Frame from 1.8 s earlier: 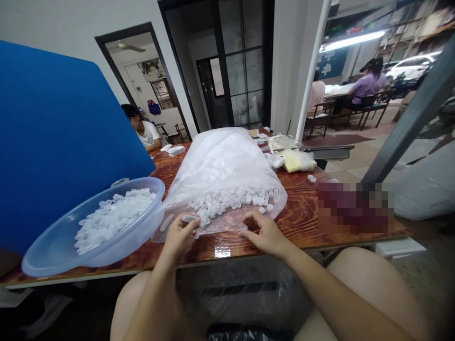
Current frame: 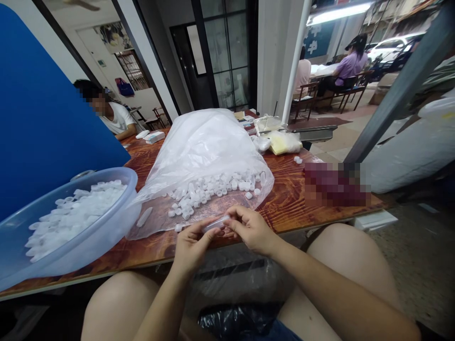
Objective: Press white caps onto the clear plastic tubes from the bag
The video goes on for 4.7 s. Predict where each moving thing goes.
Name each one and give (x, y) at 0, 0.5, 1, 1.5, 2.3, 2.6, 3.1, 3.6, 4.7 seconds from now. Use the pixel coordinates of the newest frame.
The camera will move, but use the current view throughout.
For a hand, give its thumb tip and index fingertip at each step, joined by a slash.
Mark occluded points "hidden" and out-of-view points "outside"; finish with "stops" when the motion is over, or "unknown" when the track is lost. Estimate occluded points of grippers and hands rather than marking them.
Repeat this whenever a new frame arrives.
clear plastic tube: (144, 217) (144, 217) (147, 214) (150, 213) (213, 221) (215, 218) (215, 220) (217, 221) (218, 228)
small white cap: hidden hidden hidden hidden (239, 198) (226, 216) (226, 219) stops
left hand: (220, 229)/(219, 220) (219, 240)/(227, 225) (152, 215)/(152, 212) (151, 218)/(149, 216) (213, 219)/(215, 216) (210, 216)/(214, 214) (214, 220)/(215, 215) (216, 221)/(217, 215) (219, 238)/(217, 245)
right hand: (224, 221)/(226, 222) (226, 216)/(230, 224) (213, 252)/(214, 263) (223, 289)/(219, 279) (240, 202)/(238, 200) (230, 220)/(224, 216) (229, 215)/(229, 223) (225, 223)/(225, 201) (227, 215)/(227, 220)

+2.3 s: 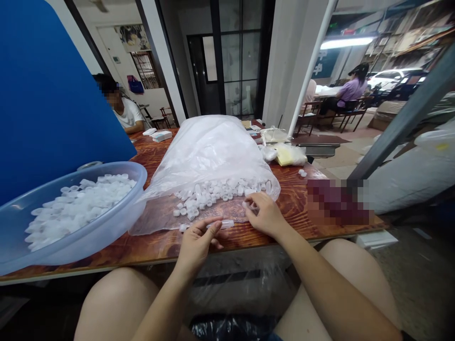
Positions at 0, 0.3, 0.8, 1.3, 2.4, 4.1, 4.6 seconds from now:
clear plastic tube: hidden hidden hidden hidden hidden (185, 211) (214, 218)
small white cap: (245, 204) (235, 219) (234, 223) (236, 222) (237, 223) hidden hidden
left hand: (223, 222)/(222, 219) (220, 218)/(220, 217) (224, 222)/(222, 218) (225, 224)/(224, 218) (227, 241)/(224, 248) (192, 211)/(186, 210) (222, 221)/(215, 215)
right hand: (246, 208)/(244, 205) (239, 224)/(233, 219) (238, 219)/(237, 227) (234, 226)/(235, 205) (238, 218)/(236, 223) (215, 287)/(212, 279) (269, 190)/(262, 188)

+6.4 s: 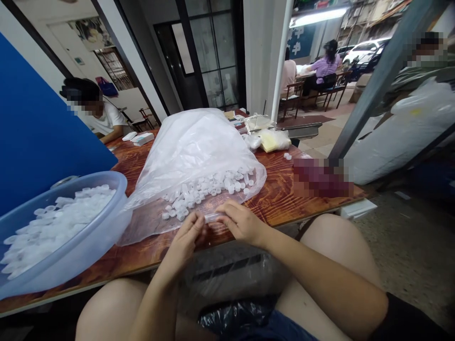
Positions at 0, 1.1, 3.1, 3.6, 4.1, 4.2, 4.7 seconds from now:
left hand: (205, 216)/(204, 222) (185, 215)/(188, 223) (165, 143)/(161, 143) unknown
right hand: (220, 218)/(214, 216) (202, 259)/(222, 269) (163, 225)/(165, 215) (179, 213)/(177, 206) (203, 210)/(198, 205) (204, 211)/(200, 205) (216, 210)/(214, 207)

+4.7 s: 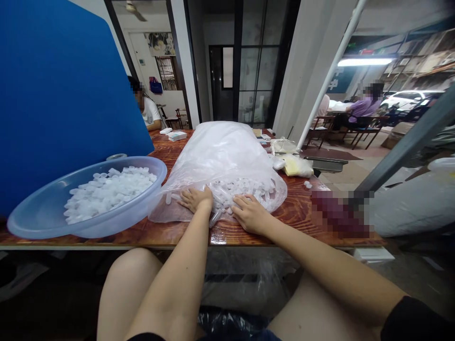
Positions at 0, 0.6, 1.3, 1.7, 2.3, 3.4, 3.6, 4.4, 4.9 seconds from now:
clear plastic tube: hidden hidden (178, 207) (218, 218) (225, 226) (228, 230) (230, 232) hidden hidden
small white cap: hidden hidden hidden (233, 221) (234, 227) (240, 229) (240, 229) hidden hidden
left hand: (205, 186)/(193, 189) (183, 195)/(182, 192) (181, 207)/(180, 206) (218, 222)/(211, 215) (224, 227)/(222, 225) (219, 225)/(223, 237) (222, 232)/(220, 243) (204, 212)/(199, 218) (213, 226)/(211, 223)
right hand: (234, 214)/(232, 211) (232, 212)/(229, 211) (229, 220)/(234, 221) (233, 228)/(233, 221) (240, 235)/(231, 232) (239, 232)/(235, 227) (237, 232)/(234, 231) (222, 251)/(223, 273) (205, 294)/(218, 288)

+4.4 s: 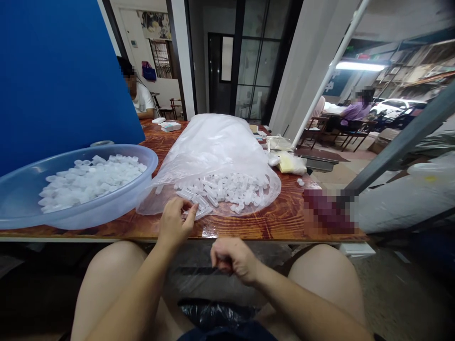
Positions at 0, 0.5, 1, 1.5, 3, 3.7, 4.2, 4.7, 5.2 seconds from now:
clear plastic tube: (201, 214) (204, 217) (209, 214) (213, 216) (216, 220) (220, 221) hidden hidden hidden
small white cap: hidden hidden hidden (240, 205) (224, 219) (230, 216) hidden hidden hidden
left hand: (196, 205)/(191, 211) (205, 219)/(203, 216) (216, 217)/(209, 211) (220, 216)/(217, 212) (216, 221)/(212, 221) (214, 226)/(211, 236) (194, 207)/(206, 199) (194, 208)/(205, 203) (206, 208)/(210, 204)
right hand: (214, 244)/(214, 266) (194, 287)/(208, 280) (237, 211)/(233, 210) (240, 203)/(241, 204) (223, 216)/(224, 221) (229, 214)/(228, 215) (201, 263)/(205, 273) (199, 289)/(201, 282) (223, 209)/(221, 208)

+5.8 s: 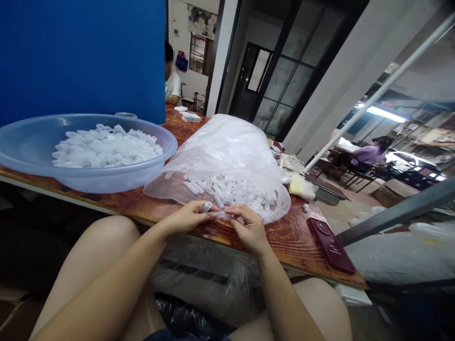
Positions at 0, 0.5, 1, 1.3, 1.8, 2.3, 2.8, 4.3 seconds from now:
clear plastic tube: (221, 214) (222, 213) (221, 216) (226, 214) (228, 214) (229, 218) (234, 222) hidden
clear plastic tube: (205, 207) (207, 206) (211, 209) (212, 209) (205, 210) (206, 210) (219, 236) (229, 216)
small white cap: hidden (231, 211) (230, 217) (235, 215) (238, 213) (242, 217) (243, 216) hidden
left hand: (221, 215)/(222, 215) (222, 214)/(224, 215) (222, 217)/(225, 216) (219, 214)/(225, 212) (219, 213)/(223, 219) (220, 211)/(215, 229) (223, 233)/(218, 241) (233, 219)/(226, 214)
right hand: (230, 216)/(225, 213) (230, 217)/(231, 204) (227, 217)/(228, 217) (234, 213)/(233, 213) (235, 216)/(235, 213) (240, 221)/(237, 216) (245, 213)/(241, 214) (245, 215)/(240, 216)

